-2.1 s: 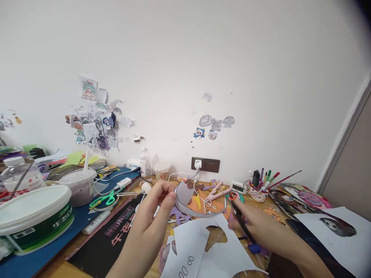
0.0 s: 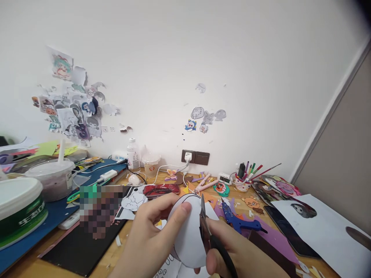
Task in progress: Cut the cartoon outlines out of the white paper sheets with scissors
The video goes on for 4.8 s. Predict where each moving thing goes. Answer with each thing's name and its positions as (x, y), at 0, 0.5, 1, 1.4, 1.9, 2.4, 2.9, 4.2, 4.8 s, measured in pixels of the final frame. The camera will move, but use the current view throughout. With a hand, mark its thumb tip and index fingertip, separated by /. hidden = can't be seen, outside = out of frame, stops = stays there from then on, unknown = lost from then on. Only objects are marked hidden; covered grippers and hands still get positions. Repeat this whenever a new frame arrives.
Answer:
black-handled scissors: (208, 234) (206, 235) (208, 235) (208, 234) (213, 217) (233, 202) (201, 227) (199, 237) (199, 236)
curved white paper cutout: (187, 201) (183, 207) (183, 206) (183, 206) (174, 190) (186, 198) (170, 184) (168, 186) (167, 186)
left hand: (193, 201)/(190, 223) (188, 206)/(184, 229) (192, 203)/(186, 227) (198, 211)/(193, 225) (190, 201)/(186, 207) (194, 206)/(189, 216) (173, 186)/(171, 198) (172, 191)/(171, 198) (171, 191)/(170, 198)
right hand: (202, 261)/(189, 255) (189, 275)/(196, 263) (197, 272)/(198, 267) (204, 265)/(203, 261) (204, 224)/(199, 224) (207, 203)/(217, 200) (201, 242)/(184, 240) (193, 275)/(184, 258) (192, 271)/(185, 260)

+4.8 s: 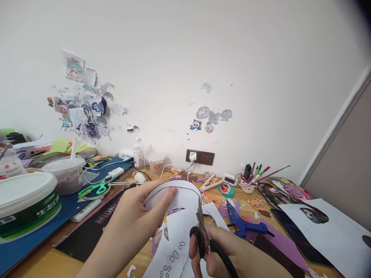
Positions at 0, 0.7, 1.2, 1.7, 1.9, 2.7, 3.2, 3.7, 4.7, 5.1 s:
black-handled scissors: (205, 235) (204, 235) (204, 236) (205, 236) (205, 235) (212, 235) (215, 234) (216, 234) (214, 240) (214, 240)
curved white paper cutout: (174, 185) (173, 185) (173, 185) (172, 185) (172, 184) (178, 197) (185, 206) (187, 207) (183, 207) (187, 206)
left hand: (178, 189)/(176, 196) (178, 189)/(175, 198) (178, 189)/(174, 200) (177, 189)/(173, 199) (178, 190)/(173, 201) (189, 201)/(186, 217) (204, 209)/(197, 238) (204, 210)/(197, 239) (190, 209)/(182, 220) (190, 205)/(183, 218)
right hand: (198, 268)/(191, 258) (198, 270)/(191, 260) (200, 273)/(192, 261) (198, 270)/(196, 262) (197, 272)/(200, 264) (210, 273)/(207, 265) (206, 271)/(207, 256) (214, 277)/(207, 258) outside/(220, 266) (210, 268)/(223, 265)

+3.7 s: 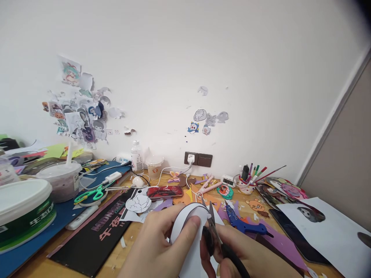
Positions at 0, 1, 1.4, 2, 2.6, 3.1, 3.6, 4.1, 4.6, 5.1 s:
black-handled scissors: (215, 237) (213, 244) (213, 244) (213, 248) (213, 252) (214, 253) (214, 255) (213, 254) (213, 252) (213, 250)
curved white paper cutout: (185, 212) (181, 211) (185, 210) (182, 213) (180, 224) (183, 226) (181, 228) (165, 223) (163, 224) (166, 219)
left hand: (202, 213)/(196, 244) (188, 213)/(181, 224) (188, 209)/(181, 222) (183, 206)/(178, 225) (180, 214)/(175, 233) (184, 218)/(178, 237) (184, 215)/(176, 236) (185, 213)/(175, 232) (183, 212)/(179, 231) (184, 208)/(183, 219)
right hand: outside/(206, 263) outside/(220, 271) (209, 272)/(222, 269) outside/(225, 271) outside outside outside outside outside outside

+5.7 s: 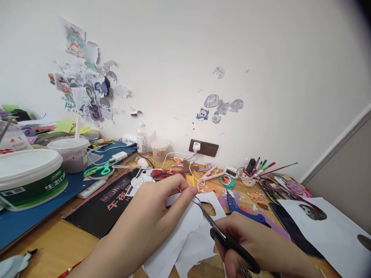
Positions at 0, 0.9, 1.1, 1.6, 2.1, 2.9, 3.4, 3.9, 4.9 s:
black-handled scissors: (218, 233) (219, 235) (219, 234) (219, 235) (220, 237) (231, 207) (229, 207) (238, 191) (249, 187)
curved white paper cutout: (174, 199) (172, 200) (172, 200) (174, 201) (174, 202) (182, 192) (201, 198) (203, 236) (200, 184)
rounded white paper offcut: hidden hidden hidden hidden hidden (190, 217) (213, 242) hidden hidden
left hand: (194, 191)/(187, 207) (194, 189)/(183, 204) (195, 192)/(182, 208) (197, 193)/(185, 208) (199, 195)/(186, 209) (196, 182)/(194, 189) (201, 174)/(195, 188) (213, 196)/(206, 206) (213, 185)/(212, 187)
right hand: outside/(228, 260) outside/(229, 262) outside/(229, 264) outside/(229, 259) outside/(230, 265) (205, 219)/(213, 205) (218, 213)/(223, 205) (214, 194)/(225, 191) (224, 184)/(236, 186)

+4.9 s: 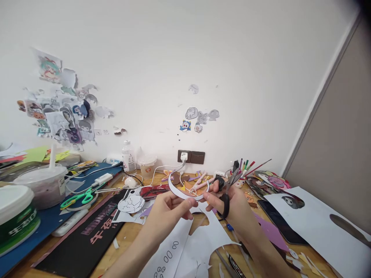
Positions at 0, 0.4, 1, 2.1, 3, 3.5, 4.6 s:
black-handled scissors: (225, 190) (221, 195) (218, 194) (225, 180) (253, 182) (219, 273) outside
curved white paper cutout: (183, 195) (181, 201) (187, 198) (140, 175) hidden hidden hidden
white sheet with cartoon outlines and cut holes: (206, 241) (206, 241) (206, 241) (206, 241) (206, 241) (206, 241) (195, 235)
left hand: (194, 193)/(195, 196) (199, 199)/(201, 210) (178, 183)/(178, 186) (127, 171)/(127, 172) (149, 192)/(148, 188) (195, 271)/(195, 251) (196, 225)/(193, 226)
right hand: (203, 191)/(215, 190) (197, 202)/(209, 193) (201, 198)/(207, 188) (208, 179)/(216, 180) (228, 181)/(236, 182) outside/(202, 262) outside

